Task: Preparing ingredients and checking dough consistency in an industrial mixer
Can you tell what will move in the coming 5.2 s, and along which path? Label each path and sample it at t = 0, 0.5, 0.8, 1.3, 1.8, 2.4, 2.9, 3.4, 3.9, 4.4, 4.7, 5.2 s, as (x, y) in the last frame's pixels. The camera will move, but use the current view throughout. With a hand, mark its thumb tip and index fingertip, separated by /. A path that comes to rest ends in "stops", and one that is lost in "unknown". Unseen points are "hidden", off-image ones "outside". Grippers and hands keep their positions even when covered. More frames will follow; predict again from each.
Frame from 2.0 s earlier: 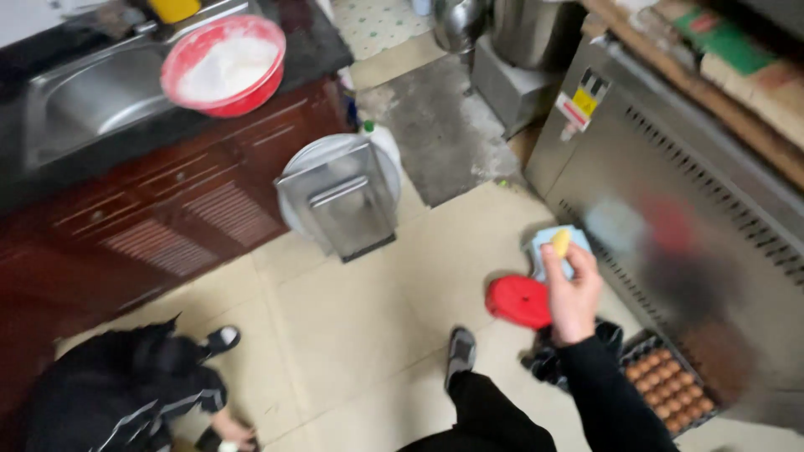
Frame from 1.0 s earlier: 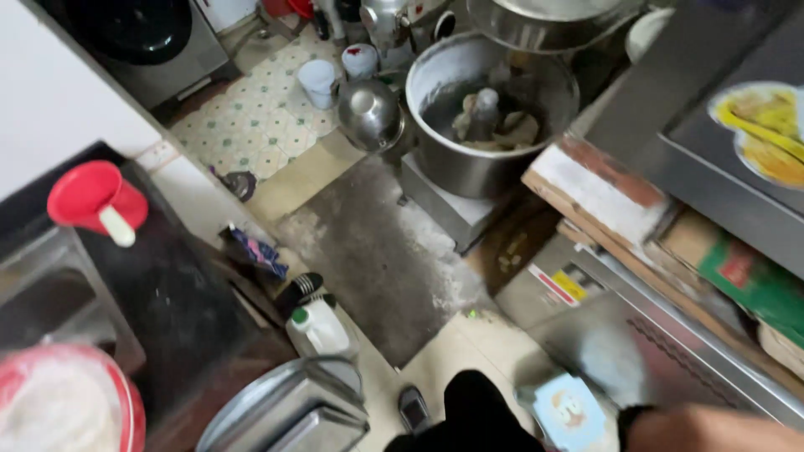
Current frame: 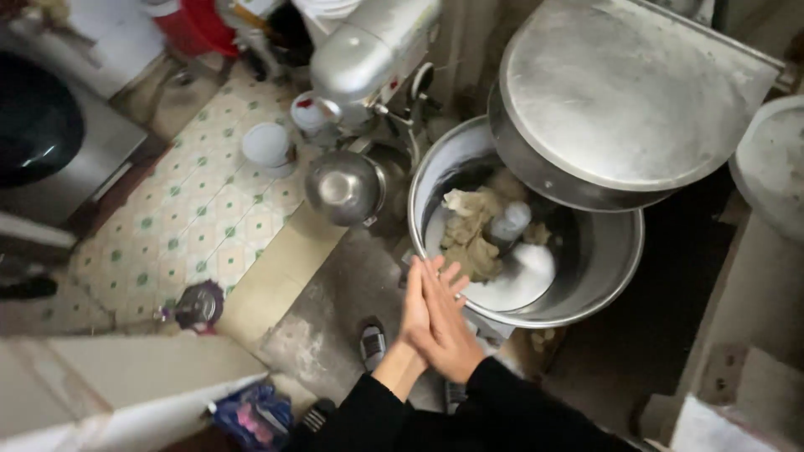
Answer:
left hand: (414, 265)/(442, 255) (362, 239)/(368, 253) (360, 262)/(362, 252) (401, 96)/(403, 69) (415, 31)/(423, 4) outside outside unknown
right hand: (410, 330)/(419, 269) (440, 270)/(448, 260) (476, 262)/(471, 274) (345, 168)/(320, 184) (273, 211)/(271, 207) outside unknown

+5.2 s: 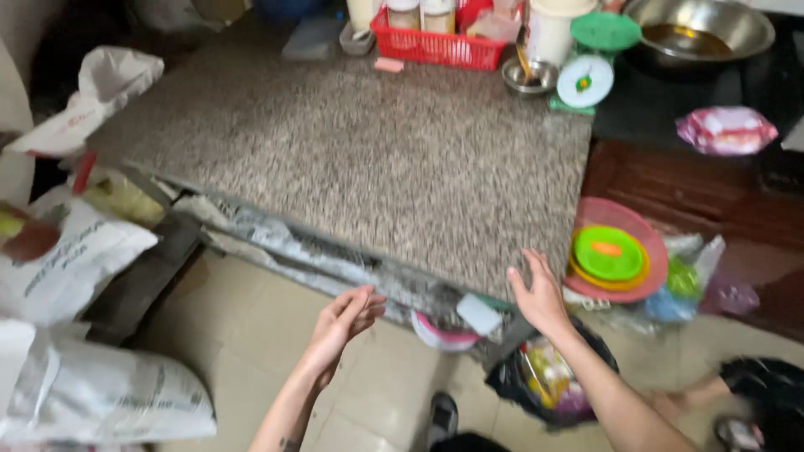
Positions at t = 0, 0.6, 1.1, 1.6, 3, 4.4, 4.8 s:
wooden-handled pastry brush: (525, 67) (525, 67) (525, 67) (514, 86) (465, 176) (517, 76) (526, 79)
left hand: (363, 294)/(374, 289) (449, 115)/(451, 123) (531, 101)/(524, 97) (506, 74)/(495, 80) (458, 166)/(454, 170) (514, 66)/(519, 74) (530, 70)/(529, 75)
right hand: (511, 271)/(523, 249) (496, 201)/(522, 189) (497, 208)/(524, 184) (496, 204)/(523, 183) (502, 195)/(526, 189) (402, 186)/(412, 168) (443, 185)/(460, 161)

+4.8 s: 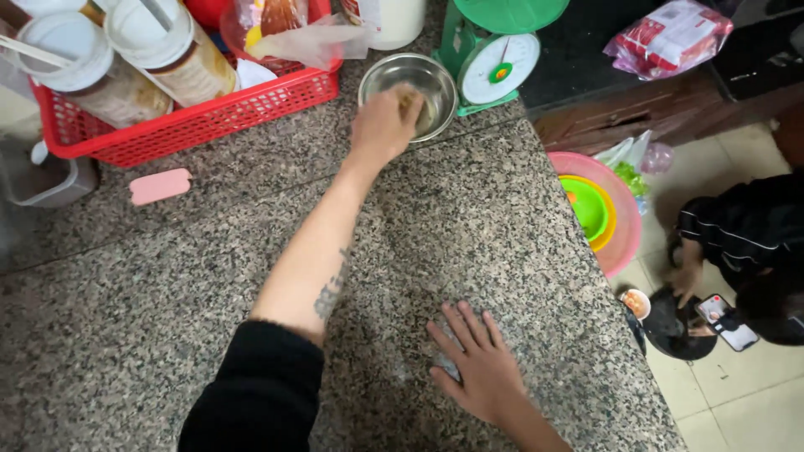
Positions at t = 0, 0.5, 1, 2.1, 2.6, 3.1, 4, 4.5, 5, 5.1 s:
wooden-handled pastry brush: (408, 105) (419, 267) (346, 321) (386, 127) stops
left hand: (416, 98)/(410, 98) (418, 270)/(429, 264) (355, 336)/(357, 334) (320, 356)/(309, 319) (428, 362)/(421, 316) (459, 383)/(461, 337) (443, 421)/(439, 369) (503, 366)/(493, 313) (358, 360)/(350, 310) (352, 345)/(343, 296)
right hand: (428, 370)/(426, 320) (470, 390)/(493, 345) (440, 361)/(452, 313) (327, 383)/(331, 336) (473, 390)/(468, 336) (483, 358)/(492, 310) (476, 391)/(460, 347) (491, 367)/(500, 311) (408, 306)/(411, 263) (379, 299)/(386, 254)

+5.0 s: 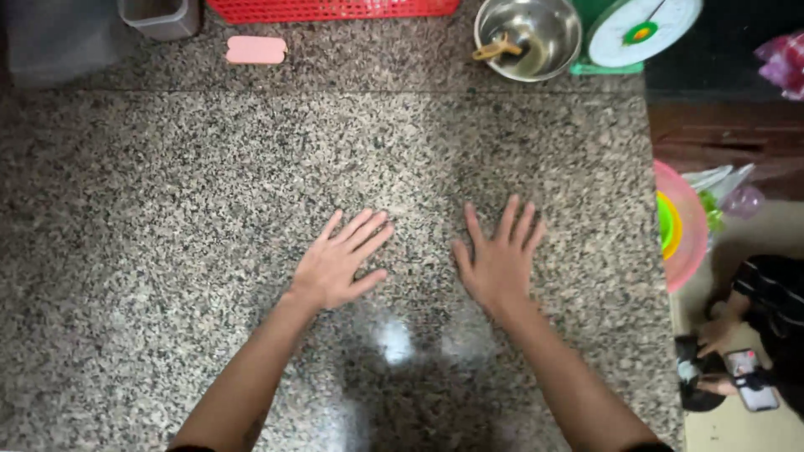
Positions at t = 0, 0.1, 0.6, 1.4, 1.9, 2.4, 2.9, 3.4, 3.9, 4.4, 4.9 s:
left hand: (390, 277)/(396, 229) (388, 261)/(394, 214) (405, 286)/(391, 243) (519, 360)/(537, 319) (525, 131)/(518, 88) (582, 54)/(536, 69) (437, 251)/(446, 231) (515, 350)/(517, 297) (361, 248)/(350, 204) (436, 264)/(444, 219) (477, 366)/(498, 321)
right hand: (453, 244)/(470, 205) (429, 227)/(449, 188) (431, 347)/(425, 306) (525, 322)/(559, 287) (489, 330)/(510, 280) (489, 328)/(509, 281) (492, 325)/(510, 276) (517, 306)/(544, 274) (381, 280)/(386, 235) (480, 329)/(493, 287) (505, 318)/(549, 282)

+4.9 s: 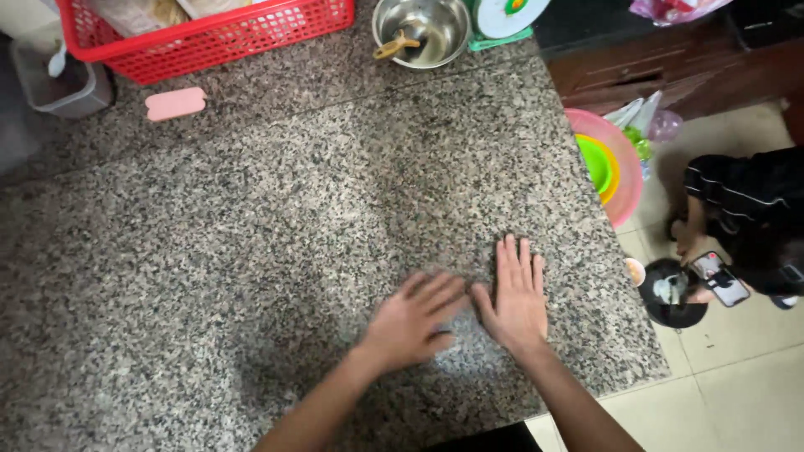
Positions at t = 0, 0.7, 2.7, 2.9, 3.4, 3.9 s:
left hand: (458, 334)/(466, 288) (468, 57)/(450, 23) outside outside outside outside
right hand: (472, 284)/(501, 240) (459, 296)/(483, 246) outside outside outside outside

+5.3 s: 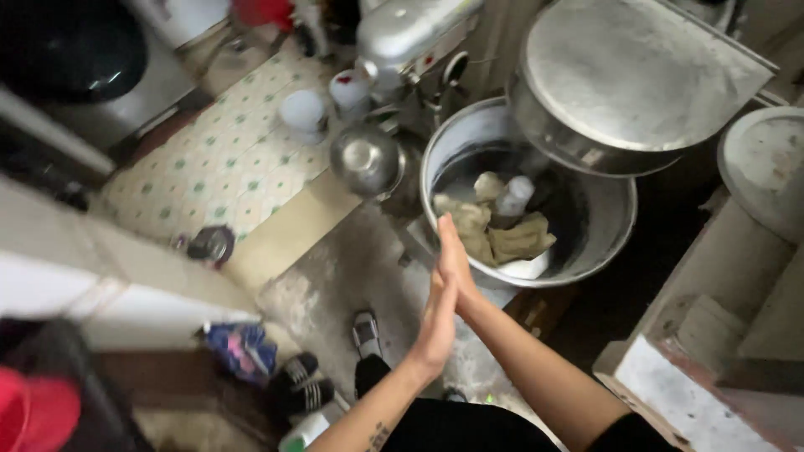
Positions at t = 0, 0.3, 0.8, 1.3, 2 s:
left hand: (445, 263)/(445, 240) (403, 188)/(417, 179) (396, 178)/(414, 186) (382, 175)/(390, 181) (364, 216)/(371, 220)
right hand: (441, 220)/(445, 214) (382, 174)/(396, 172) (436, 201)/(442, 201) (471, 227)/(472, 235) (502, 276)/(501, 285)

